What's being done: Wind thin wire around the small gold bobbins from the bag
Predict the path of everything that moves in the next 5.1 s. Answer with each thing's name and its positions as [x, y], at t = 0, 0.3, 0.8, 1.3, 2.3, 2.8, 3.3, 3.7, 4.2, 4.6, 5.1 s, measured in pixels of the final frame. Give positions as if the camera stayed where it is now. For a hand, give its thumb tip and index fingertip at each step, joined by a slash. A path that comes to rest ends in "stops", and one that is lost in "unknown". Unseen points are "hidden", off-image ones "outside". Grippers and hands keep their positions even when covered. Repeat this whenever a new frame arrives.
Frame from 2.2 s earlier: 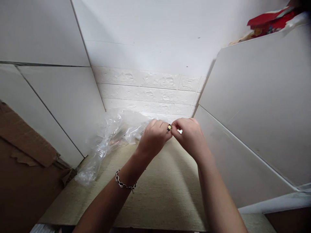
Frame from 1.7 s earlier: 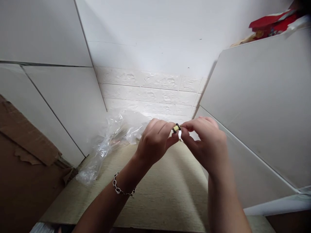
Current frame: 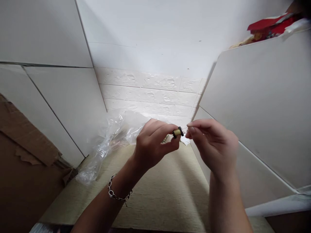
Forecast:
small yellow and black bobbin with wire leads: [178, 133] [178, 132] [177, 132] [179, 130] [178, 127] [178, 127] [177, 128] [177, 129] [175, 127] [173, 125] [170, 122]
left hand: [177, 135]/[180, 133] [177, 135]/[179, 132] [178, 135]/[180, 133] [178, 130]/[177, 139] [176, 127]/[177, 135] [177, 126]/[179, 136] [176, 126]/[178, 137] [177, 127]/[177, 136] [175, 126]/[177, 131] [172, 124]/[177, 128] [172, 126]/[175, 121]
right hand: [190, 130]/[188, 129] [193, 128]/[189, 128] [190, 131]/[188, 133] [188, 131]/[187, 134] [183, 129]/[181, 131] [184, 130]/[183, 129] [187, 131]/[182, 129] [186, 133]/[181, 130] [185, 131]/[180, 130] [182, 130]/[178, 129] [183, 124]/[179, 122]

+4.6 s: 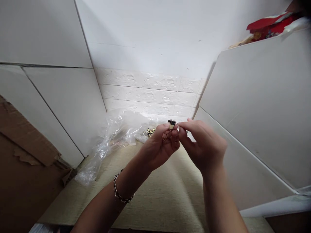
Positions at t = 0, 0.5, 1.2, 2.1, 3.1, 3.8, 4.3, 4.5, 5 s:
small yellow and black bobbin with wire leads: [172, 125] [169, 123] [171, 124] [170, 124] [171, 124] [174, 130] [169, 125] [162, 119] [171, 125]
left hand: [171, 124]/[176, 128] [171, 126]/[174, 121] [172, 128]/[174, 116] [175, 129]/[172, 120] [174, 127]/[174, 121] [172, 124]/[177, 132] [166, 119]/[172, 129] [161, 115]/[168, 123] [169, 123]/[174, 126]
right hand: [181, 131]/[177, 130] [181, 125]/[177, 122] [178, 124]/[177, 126] [178, 123]/[177, 124] [179, 124]/[180, 129] [182, 126]/[182, 130] [179, 127]/[176, 129] [177, 126]/[173, 129] [178, 126]/[176, 126]

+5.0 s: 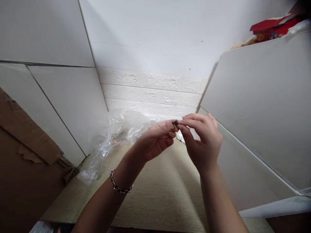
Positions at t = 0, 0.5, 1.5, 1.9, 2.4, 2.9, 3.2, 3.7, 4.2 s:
left hand: [172, 123]/[177, 125] [174, 123]/[179, 127] [178, 132]/[179, 127] [176, 131]/[175, 128] [175, 130]/[175, 123] [177, 132]/[178, 125] [177, 133]/[178, 125] [181, 132]/[179, 125] [180, 130]/[182, 127]
right hand: [181, 125]/[179, 125] [181, 126]/[178, 125] [183, 125]/[180, 126] [181, 126]/[180, 130] [180, 125]/[178, 129] [183, 128]/[181, 132] [182, 130]/[181, 132] [185, 129]/[185, 133] [185, 130]/[183, 134]

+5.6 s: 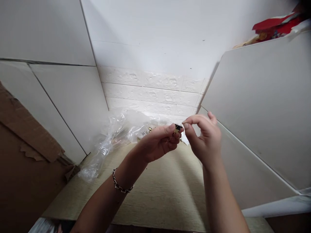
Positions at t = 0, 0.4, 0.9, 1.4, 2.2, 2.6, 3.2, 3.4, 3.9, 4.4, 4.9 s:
small yellow and black bobbin with wire leads: [177, 129] [172, 125] [178, 127] [177, 125] [176, 126] [175, 126] [179, 135] [173, 145] [169, 126] [172, 124] [173, 123]
left hand: [175, 125]/[182, 130] [170, 120]/[176, 129] [175, 124]/[181, 128] [175, 124]/[179, 129] [174, 123]/[178, 129] [171, 122]/[178, 127] [177, 131]/[181, 139] [172, 147]/[173, 151] [171, 128]/[168, 130] [172, 129]/[175, 122] [175, 127]/[177, 121]
right hand: [184, 124]/[184, 129] [181, 125]/[179, 128] [193, 124]/[192, 127] [183, 126]/[181, 128] [182, 126]/[181, 129] [182, 125]/[179, 124] [182, 129]/[180, 134] [176, 140]/[175, 146] [175, 124]/[174, 128] [180, 125]/[178, 129] [185, 125]/[183, 131]

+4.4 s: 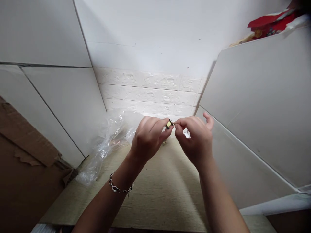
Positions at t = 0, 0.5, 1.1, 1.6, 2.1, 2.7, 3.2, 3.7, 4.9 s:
left hand: [170, 130]/[172, 123] [172, 128]/[174, 121] [171, 122]/[177, 130] [172, 122]/[177, 130] [173, 124]/[178, 132] [174, 124]/[177, 133] [168, 122]/[177, 130] [168, 121]/[175, 127] [169, 124]/[174, 130]

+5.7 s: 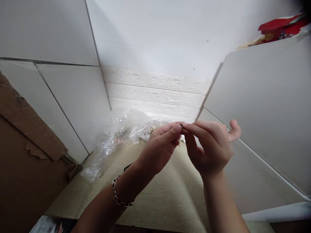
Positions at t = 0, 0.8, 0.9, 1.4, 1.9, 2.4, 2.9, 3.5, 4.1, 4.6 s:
left hand: [181, 125]/[187, 131] [175, 120]/[189, 126] [172, 120]/[187, 120] [183, 133]/[186, 118] [182, 132]/[181, 119] [182, 130]/[182, 119] [183, 131]/[181, 123] stops
right hand: [188, 129]/[184, 128] [189, 126]/[188, 129] [192, 124]/[191, 127] [184, 123]/[185, 129] [197, 118]/[187, 120] [185, 122]/[183, 125] [189, 122]/[189, 127] [209, 116]/[206, 116] [184, 122]/[183, 127] [184, 122]/[181, 125]

